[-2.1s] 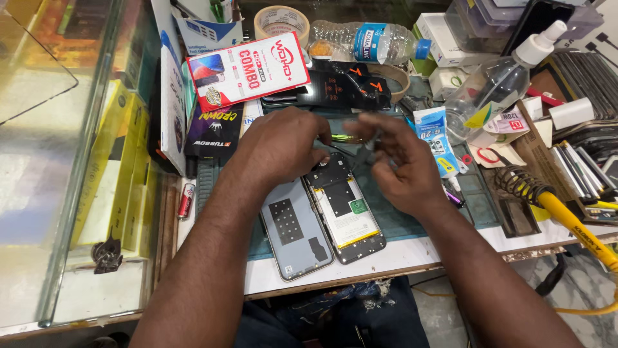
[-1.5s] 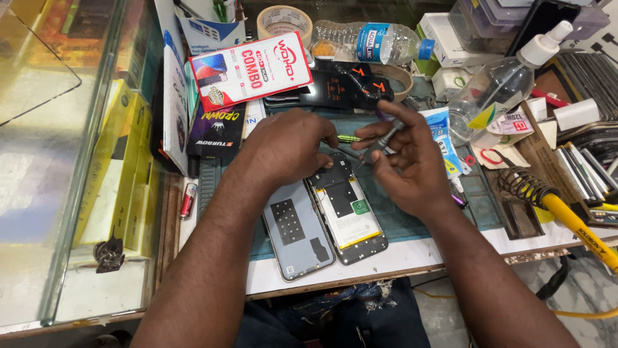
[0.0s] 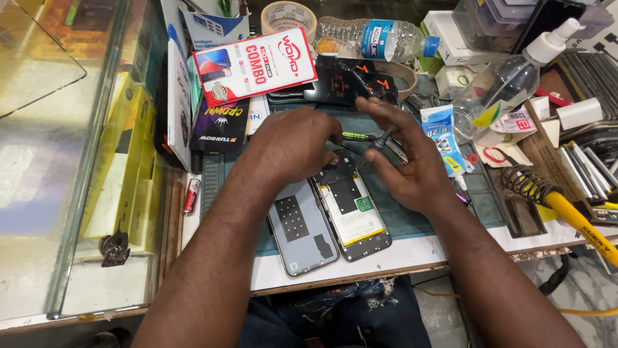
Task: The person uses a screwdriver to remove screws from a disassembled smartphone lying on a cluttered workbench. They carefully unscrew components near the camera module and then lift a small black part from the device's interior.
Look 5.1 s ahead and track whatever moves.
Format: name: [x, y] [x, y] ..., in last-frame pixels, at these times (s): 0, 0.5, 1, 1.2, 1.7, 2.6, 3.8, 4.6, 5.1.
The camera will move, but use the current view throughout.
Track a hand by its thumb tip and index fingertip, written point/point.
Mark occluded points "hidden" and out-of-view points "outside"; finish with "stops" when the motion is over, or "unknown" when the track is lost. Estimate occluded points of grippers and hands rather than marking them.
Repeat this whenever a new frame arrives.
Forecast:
gray precision screwdriver: [380, 141] [381, 144] [412, 130] [422, 126] [431, 126] [405, 133] [348, 152] [355, 156] [358, 146]
left hand: [333, 165]/[335, 142] [333, 166]/[336, 144] [350, 170]/[352, 162] [348, 170]/[348, 166] [364, 161]/[362, 161] [339, 153]/[328, 147] [300, 147]/[291, 126] [306, 149]/[299, 130] [311, 148]/[305, 130]
right hand: [370, 156]/[372, 106] [368, 158]/[376, 102] [398, 135]/[436, 78] [405, 130]/[444, 75] [411, 130]/[449, 79] [389, 143]/[416, 83] [337, 170]/[347, 127] [364, 161]/[343, 116] [353, 164]/[351, 110]

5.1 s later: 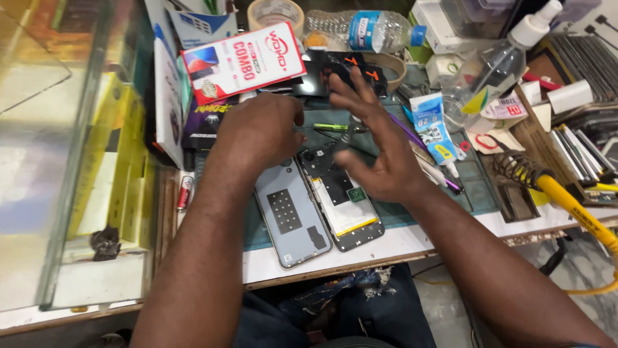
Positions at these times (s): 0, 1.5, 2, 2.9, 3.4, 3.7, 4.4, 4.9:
gray precision screwdriver: [346, 138] [348, 146] [354, 140] [356, 134] [337, 147] [334, 148] [316, 149] [319, 150]
left hand: [301, 144]/[295, 126] [303, 143]/[298, 127] [305, 146]/[302, 127] [319, 174]/[318, 162] [279, 182]/[267, 170] [279, 183]/[264, 173] [286, 159]/[263, 139] [292, 160]/[269, 143]
right hand: [342, 157]/[337, 103] [340, 160]/[334, 103] [346, 152]/[353, 100] [348, 147]/[362, 95] [326, 163]/[330, 113] [321, 163]/[322, 111] [331, 155]/[297, 111] [336, 156]/[297, 123]

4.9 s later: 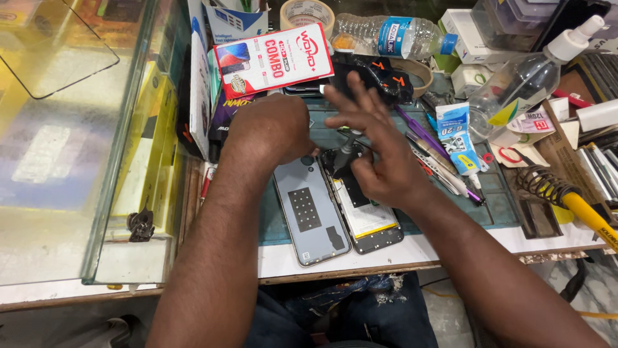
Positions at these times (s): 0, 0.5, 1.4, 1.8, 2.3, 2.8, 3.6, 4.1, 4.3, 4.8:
gray precision screwdriver: [346, 149] [345, 152] [348, 152] [349, 150] [351, 147] [362, 136] [350, 132] [336, 128] [338, 130] [343, 126]
left hand: [315, 157]/[293, 140] [313, 159]/[299, 142] [314, 150]/[306, 141] [314, 158]/[307, 143] [310, 155]/[307, 144] [325, 176]/[325, 158] [300, 178]/[286, 167] [304, 154]/[281, 130] [303, 152]/[282, 132] [302, 162]/[285, 134]
right hand: [361, 156]/[327, 121] [361, 159]/[328, 123] [366, 158]/[331, 123] [358, 159]/[337, 118] [342, 164]/[341, 103] [355, 155]/[371, 83] [339, 146]/[347, 88] [352, 143]/[324, 89] [338, 143]/[322, 99] [331, 134]/[332, 92]

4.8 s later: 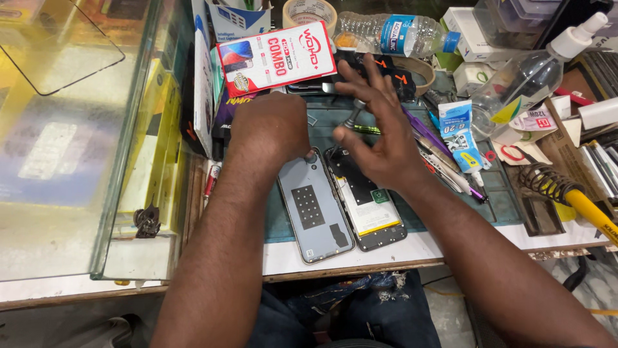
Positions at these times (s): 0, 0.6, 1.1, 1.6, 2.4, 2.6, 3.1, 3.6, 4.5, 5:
gray precision screwdriver: [349, 123] [349, 124] [350, 127] [350, 128] [351, 131] [354, 130] [356, 129] [368, 120] stops
left hand: [307, 159]/[289, 131] [302, 175]/[286, 140] [306, 164]/[290, 133] [312, 154]/[299, 136] [313, 148]/[303, 131] [313, 148]/[303, 135] [315, 152]/[318, 133] [327, 162]/[329, 147] [306, 176]/[300, 161] [314, 160]/[302, 146]
right hand: [336, 131]/[338, 89] [343, 135]/[335, 90] [344, 138]/[331, 103] [347, 142]/[334, 101] [337, 149]/[342, 93] [349, 147]/[354, 81] [352, 146]/[353, 86] [359, 135]/[376, 75] [357, 132]/[369, 77] [354, 134]/[362, 86]

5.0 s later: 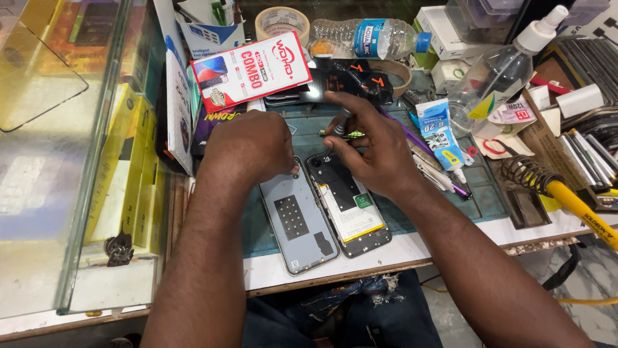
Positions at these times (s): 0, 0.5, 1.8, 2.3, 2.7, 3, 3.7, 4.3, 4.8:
gray precision screwdriver: [339, 129] [332, 137] [334, 131] [335, 130] [340, 129] [338, 129] [340, 131] [350, 119] [348, 125]
left hand: [292, 170]/[279, 156] [293, 161]/[280, 151] [300, 155]/[295, 142] [302, 158]/[295, 143] [303, 155]/[299, 139] [301, 154]/[296, 138] [305, 154]/[297, 138] [309, 158]/[307, 136] [293, 181]/[290, 166]
right hand: [329, 141]/[330, 94] [329, 146]/[313, 111] [356, 139]/[317, 99] [349, 140]/[317, 97] [326, 150]/[325, 102] [325, 145]/[331, 93] [358, 139]/[327, 101] [343, 133]/[354, 77] [338, 136]/[347, 82]

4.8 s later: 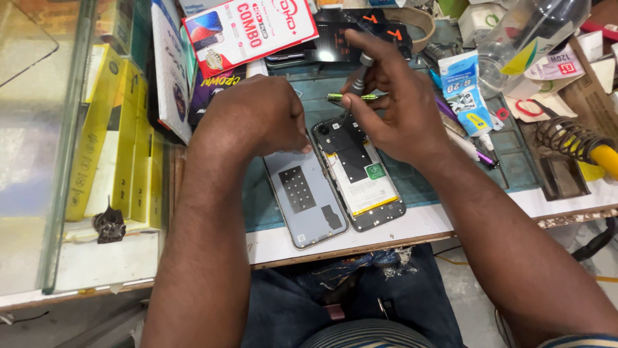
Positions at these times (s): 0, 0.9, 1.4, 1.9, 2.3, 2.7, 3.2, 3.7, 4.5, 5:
gray precision screwdriver: [357, 86] [353, 90] [350, 87] [354, 80] [351, 84] [353, 88] [348, 91] [356, 90] [364, 73] [376, 72]
left hand: [298, 152]/[294, 136] [310, 119]/[287, 111] [314, 122]/[294, 106] [317, 123]/[298, 105] [318, 122]/[300, 103] [319, 123]/[302, 101] [322, 122]/[305, 97] [323, 123]/[306, 101] [330, 133]/[325, 115] [297, 157]/[291, 142]
right hand: [347, 100]/[355, 33] [350, 109]/[339, 60] [370, 104]/[339, 47] [359, 94]/[340, 46] [363, 99]/[338, 42] [381, 95]/[334, 50] [375, 100]/[330, 55] [384, 96]/[343, 59] [353, 93]/[370, 28] [360, 84]/[370, 25]

